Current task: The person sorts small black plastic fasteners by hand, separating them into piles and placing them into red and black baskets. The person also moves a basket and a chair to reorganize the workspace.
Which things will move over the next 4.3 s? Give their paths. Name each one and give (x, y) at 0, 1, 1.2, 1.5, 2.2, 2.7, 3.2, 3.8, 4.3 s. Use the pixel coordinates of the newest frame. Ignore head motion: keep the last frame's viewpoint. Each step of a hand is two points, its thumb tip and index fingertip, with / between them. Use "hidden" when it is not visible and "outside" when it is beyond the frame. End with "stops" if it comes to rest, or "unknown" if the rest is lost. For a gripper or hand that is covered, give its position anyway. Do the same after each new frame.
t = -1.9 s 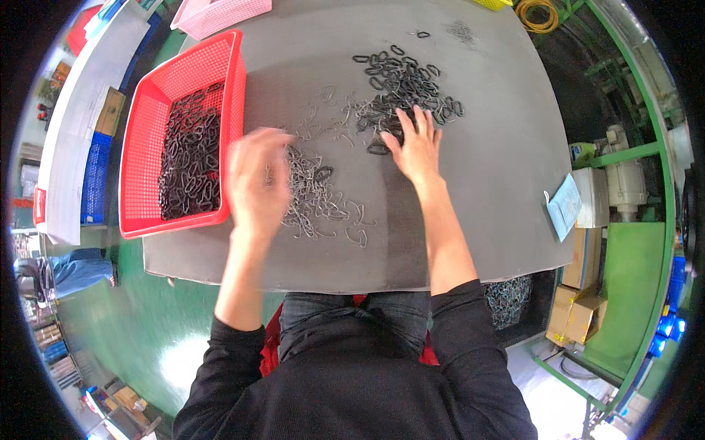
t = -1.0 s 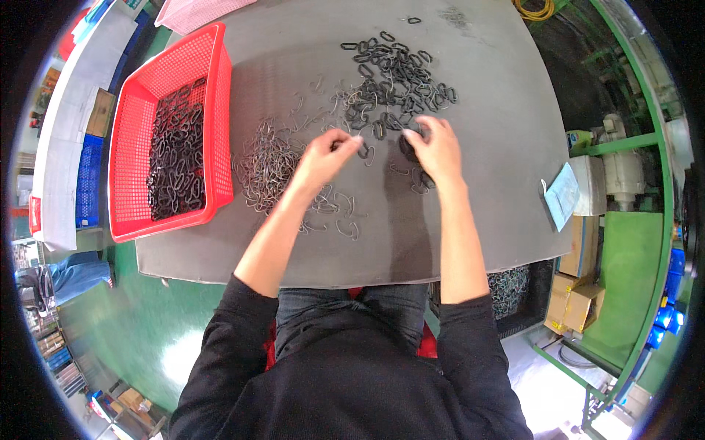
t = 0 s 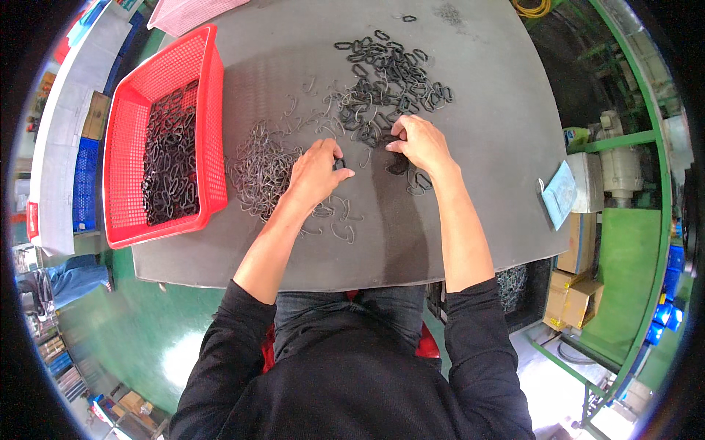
handful of black plastic loops: hidden (456, 162) (432, 153) (437, 158) (446, 187) hidden hidden hidden hidden
handful of black plastic loops: (338, 164) (396, 170) (399, 167) (390, 170) (389, 134) hidden hidden hidden hidden
handful of black plastic loops: hidden hidden hidden hidden hidden hidden hidden (369, 67) (297, 94)
left hand: (348, 175)/(335, 156) (402, 171)/(391, 158) (402, 176)/(394, 161) (392, 167)/(388, 165) (397, 144)/(386, 135) (138, 171)/(127, 159) (347, 72)/(343, 65) (373, 74)/(367, 64) (303, 85)/(303, 82)
right hand: (392, 143)/(400, 133) (450, 157)/(449, 158) (420, 155)/(429, 153) (421, 156)/(427, 158) (434, 172)/(436, 174) (191, 118)/(205, 92) (381, 114)/(381, 110) (427, 108)/(424, 101) (408, 101)/(408, 95)

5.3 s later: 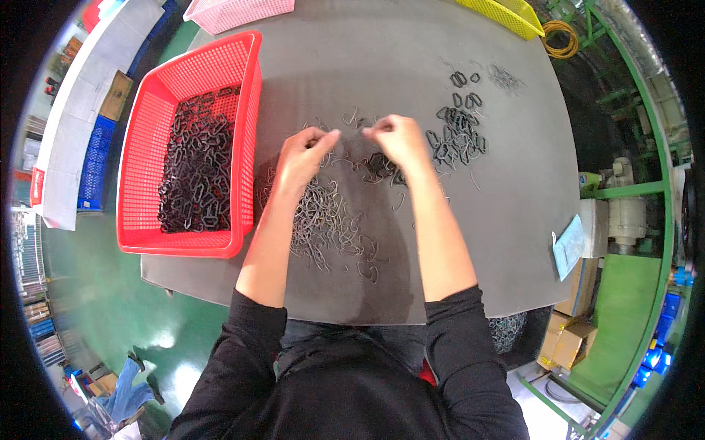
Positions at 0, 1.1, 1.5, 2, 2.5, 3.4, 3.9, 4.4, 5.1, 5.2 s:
handful of black plastic loops: (374, 130) (440, 158) (418, 167) (466, 198) (468, 210) (291, 92) hidden hidden hidden hidden
handful of black plastic loops: (314, 142) (335, 161) (364, 154) (385, 167) (388, 154) hidden hidden hidden hidden hidden
left hand: (338, 135)/(332, 142) (355, 142)/(358, 152) (384, 155)/(369, 148) (399, 164)/(384, 158) (411, 156)/(398, 157) (413, 221)/(408, 204) (212, 160)/(201, 145) (379, 184)/(376, 170) (376, 165)/(387, 157) (384, 165)/(399, 156)
right hand: (371, 132)/(383, 126) (431, 140)/(432, 141) (407, 165)/(418, 167) (469, 173)/(461, 175) (467, 182)/(461, 183) (275, 117)/(292, 102) (370, 98)/(376, 85) (432, 169)/(432, 162) (423, 187)/(432, 173) (414, 191)/(425, 175)

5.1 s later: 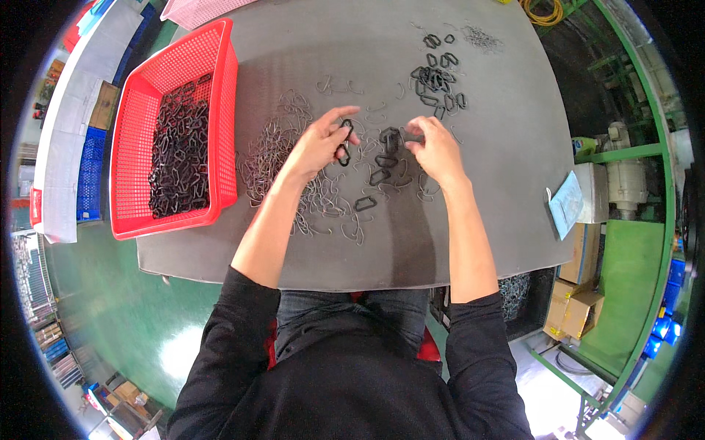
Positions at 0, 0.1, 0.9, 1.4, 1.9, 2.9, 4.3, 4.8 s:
handful of black plastic loops: (345, 142) (354, 139) (348, 134) (177, 149) hidden hidden hidden hidden
handful of black plastic loops: (388, 148) (390, 144) (380, 166) (380, 175) (348, 129) hidden hidden hidden
handful of black plastic loops: hidden hidden hidden hidden hidden hidden (441, 114) (484, 125)
left hand: (349, 127)/(360, 119) (358, 127)/(373, 118) (354, 136)/(347, 133) (181, 146)/(179, 141) (369, 206)/(361, 187) (276, 126)/(274, 121) (376, 94)/(377, 85) (415, 145)/(402, 135)
right hand: (402, 146)/(409, 132) (393, 151)/(403, 134) (380, 164)/(392, 154) (381, 180)/(387, 166) (323, 139)/(328, 128) (456, 106)/(468, 97) (442, 116)/(449, 113) (489, 122)/(486, 116)

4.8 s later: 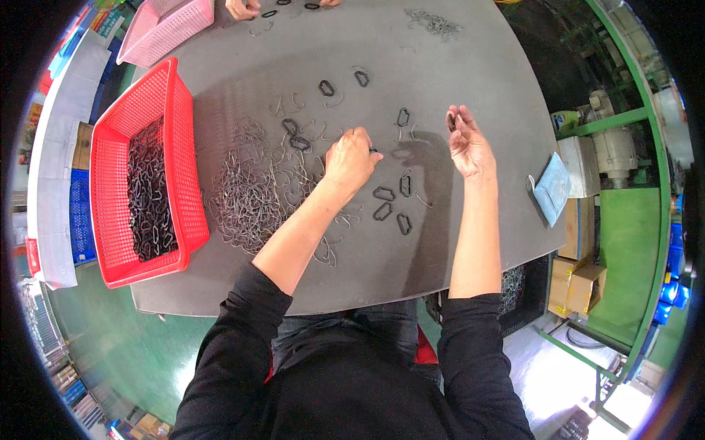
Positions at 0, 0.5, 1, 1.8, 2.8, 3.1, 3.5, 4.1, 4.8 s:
handful of black plastic loops: (452, 121) (403, 114) (367, 77) (411, 177) (439, 219) (410, 211) (396, 203) (340, 144) (131, 154)
handful of black plastic loops: (370, 153) (332, 129) (331, 100) (342, 193) (368, 183) (371, 186) (299, 153) (290, 117) (128, 181)
left hand: (379, 154)/(365, 145) (342, 106)/(344, 117) (341, 94)/(335, 97) (359, 170)/(354, 178) (378, 183)/(372, 180) (384, 198)/(375, 189) (306, 134)/(306, 145) (300, 120)/(283, 120) (138, 185)/(127, 182)
right hand: (456, 117)/(453, 110) (390, 116)/(404, 112) (362, 81)/(375, 81) (403, 180)/(416, 178) (432, 194)/(427, 198) (399, 215)/(412, 213) (389, 210)/(396, 203) (325, 150)/(330, 147) (129, 174)/(144, 139)

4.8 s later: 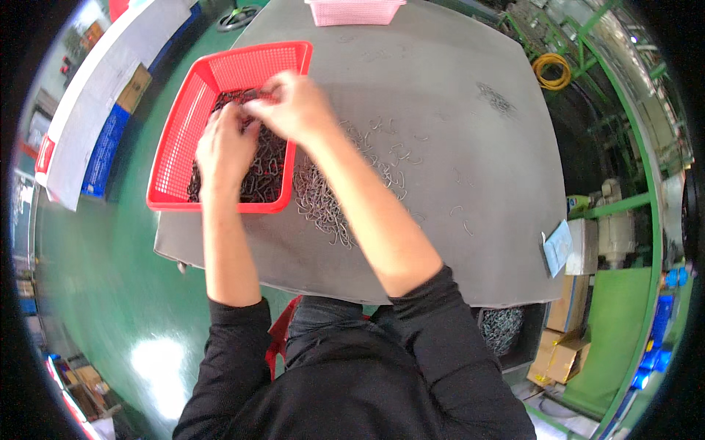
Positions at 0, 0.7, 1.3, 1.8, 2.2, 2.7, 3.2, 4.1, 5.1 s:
black plastic crate of scraps: (503, 332) (503, 332) (503, 332) (503, 332) (503, 332) (503, 332) (503, 332) (503, 332) (456, 314)
small pile of thin plastic trimmings: (495, 98) (495, 98) (486, 100) (438, 90) (415, 166) (411, 179) stops
left hand: (251, 126)/(239, 119) (386, 153)/(387, 142) (360, 46)/(345, 39) (430, 96)/(434, 82) (388, 129)/(389, 126) (357, 125)/(354, 111) (353, 126)/(350, 109) (417, 155)/(411, 146) (424, 346)/(404, 331)
right hand: (257, 111)/(279, 93) (489, 178)/(504, 175) (499, 101)/(512, 103) (435, 95)/(440, 83) (428, 178)/(430, 158) (453, 227)/(473, 218) (446, 227)/(468, 218) (467, 390)/(480, 392) (487, 412)/(482, 412)

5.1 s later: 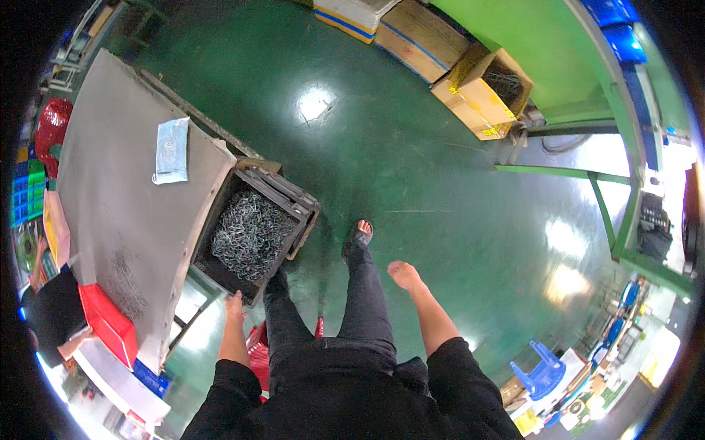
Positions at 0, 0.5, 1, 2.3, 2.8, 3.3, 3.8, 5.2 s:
black plastic crate of scraps: (249, 234) (254, 234) (257, 233) (277, 272) (214, 381) (211, 355) (194, 374) (129, 402)
left hand: (238, 291)/(223, 294) (253, 292)/(239, 290) (266, 286)/(255, 283) (281, 344)/(269, 334) (277, 425)/(261, 392) (247, 408)/(246, 401) (107, 347)/(98, 343) (82, 334)/(73, 331)
right hand: (386, 270)/(387, 269) (285, 263)/(303, 257) (296, 244)/(297, 243) (332, 305)/(333, 300) (295, 385)/(293, 378) (279, 360)/(281, 354) (172, 355)/(137, 342) (90, 313)/(73, 295)

